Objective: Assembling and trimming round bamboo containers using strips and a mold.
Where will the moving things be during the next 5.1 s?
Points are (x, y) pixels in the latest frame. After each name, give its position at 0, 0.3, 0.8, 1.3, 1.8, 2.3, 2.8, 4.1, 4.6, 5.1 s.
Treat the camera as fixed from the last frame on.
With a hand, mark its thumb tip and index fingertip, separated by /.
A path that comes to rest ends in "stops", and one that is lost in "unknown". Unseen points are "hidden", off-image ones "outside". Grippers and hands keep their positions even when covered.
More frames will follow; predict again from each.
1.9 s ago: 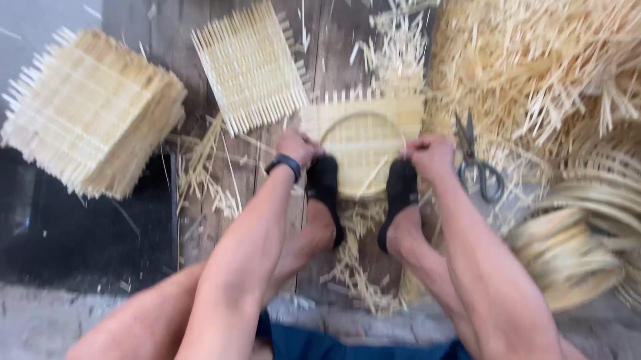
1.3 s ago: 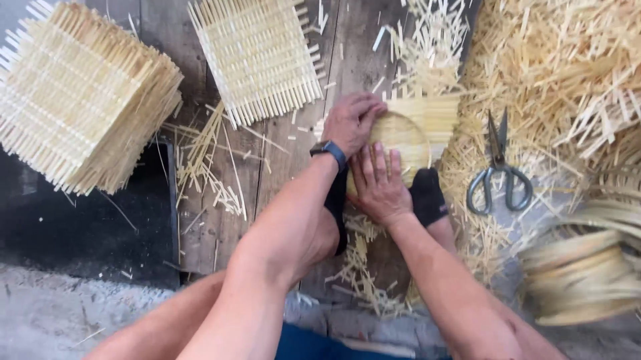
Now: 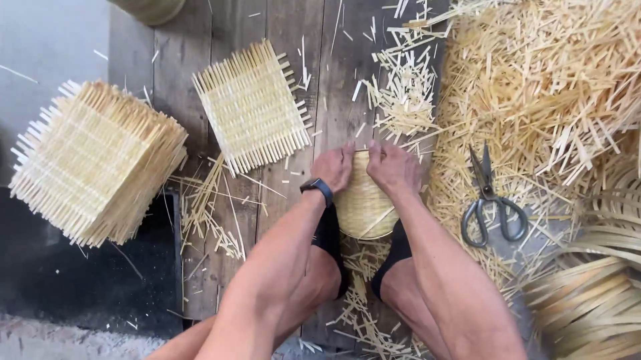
round woven bamboo tray with hoop rim: (365, 195) (360, 193) (383, 190) (384, 193) (380, 195) (387, 199) (387, 197) (394, 198) stops
round wooden mold with knob: hidden hidden (378, 178) (382, 190) (382, 193) (389, 197) (390, 196) (397, 196) stops
large metal scissors: (488, 197) (488, 197) (490, 195) (473, 201) (459, 220) (442, 196) (449, 193) (456, 198) (451, 194) (446, 189)
left hand: (351, 145)/(347, 162) (352, 153)/(338, 149) (368, 218)/(382, 205) (404, 212)/(399, 162) (385, 228)/(401, 185) (402, 226)/(400, 180) (394, 226)/(403, 182) (395, 226)/(412, 178) (406, 215)/(392, 165) (404, 221)/(408, 174)
right hand: (372, 145)/(381, 162) (417, 142)/(423, 145) (487, 230)/(495, 220) (465, 229)/(476, 219) (448, 236)/(476, 220) (451, 213)/(464, 206) (460, 204)/(473, 202) (460, 214)/(481, 209) (446, 209)/(477, 196) (444, 205)/(474, 198)

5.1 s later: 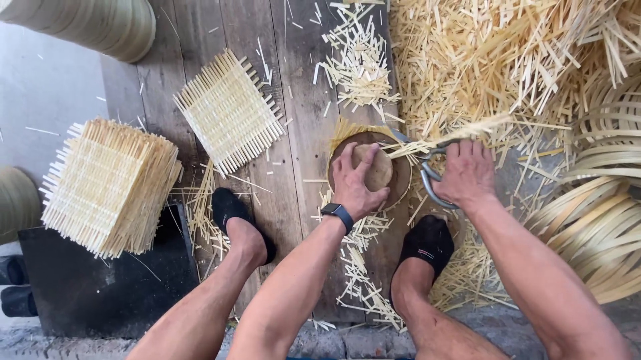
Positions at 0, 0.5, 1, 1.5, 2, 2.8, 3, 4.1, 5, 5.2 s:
round woven bamboo tray with hoop rim: (370, 168) (362, 176) (362, 178) (364, 179) (361, 183) (372, 191) (374, 193) (374, 198) (367, 189) (348, 186)
round wooden mold with knob: (371, 168) (363, 175) (363, 177) (365, 179) (363, 185) (372, 192) (374, 194) (375, 195) (387, 197) (426, 195)
large metal scissors: (426, 153) (421, 159) (426, 163) (437, 162) (438, 162) (475, 156) stops
left hand: (385, 191)/(374, 144) (365, 205)/(383, 160) (379, 201)/(376, 154) (375, 207)/(385, 163) (358, 222)/(388, 188) (389, 153)/(383, 150) (387, 155)/(380, 150) (351, 215)/(353, 215) (338, 182)/(351, 185) (309, 163)/(315, 189)
right hand: (429, 169)/(459, 157) (439, 169)/(455, 165) (442, 175)/(458, 170) (447, 173)/(470, 176) (462, 176)/(470, 177) (408, 183)/(411, 182) (409, 183)/(413, 182) (403, 214)/(404, 216) (392, 213)/(404, 181) (447, 211)/(434, 177)

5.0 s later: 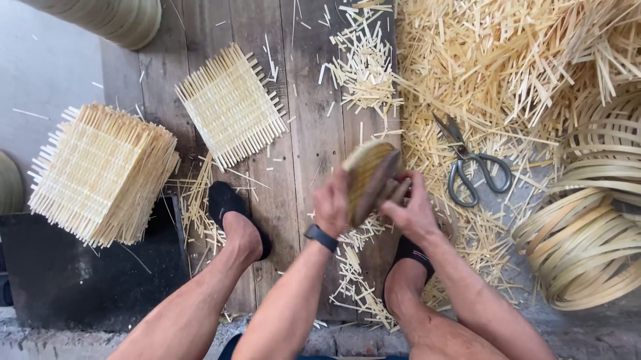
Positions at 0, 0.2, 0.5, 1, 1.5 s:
round woven bamboo tray with hoop rim: (363, 180) (344, 178) (342, 182) (359, 203) (358, 205)
round wooden mold with knob: (382, 188) (420, 187) (441, 201) (431, 204) (426, 204)
left hand: (335, 171)/(347, 176) (306, 153)/(311, 179) (299, 157)/(312, 165) (324, 167)/(334, 172) (327, 173)/(332, 174)
right hand: (386, 204)/(398, 174) (438, 203)/(428, 171) (462, 212)/(451, 188) (445, 217)/(449, 187) (442, 215)/(445, 187)

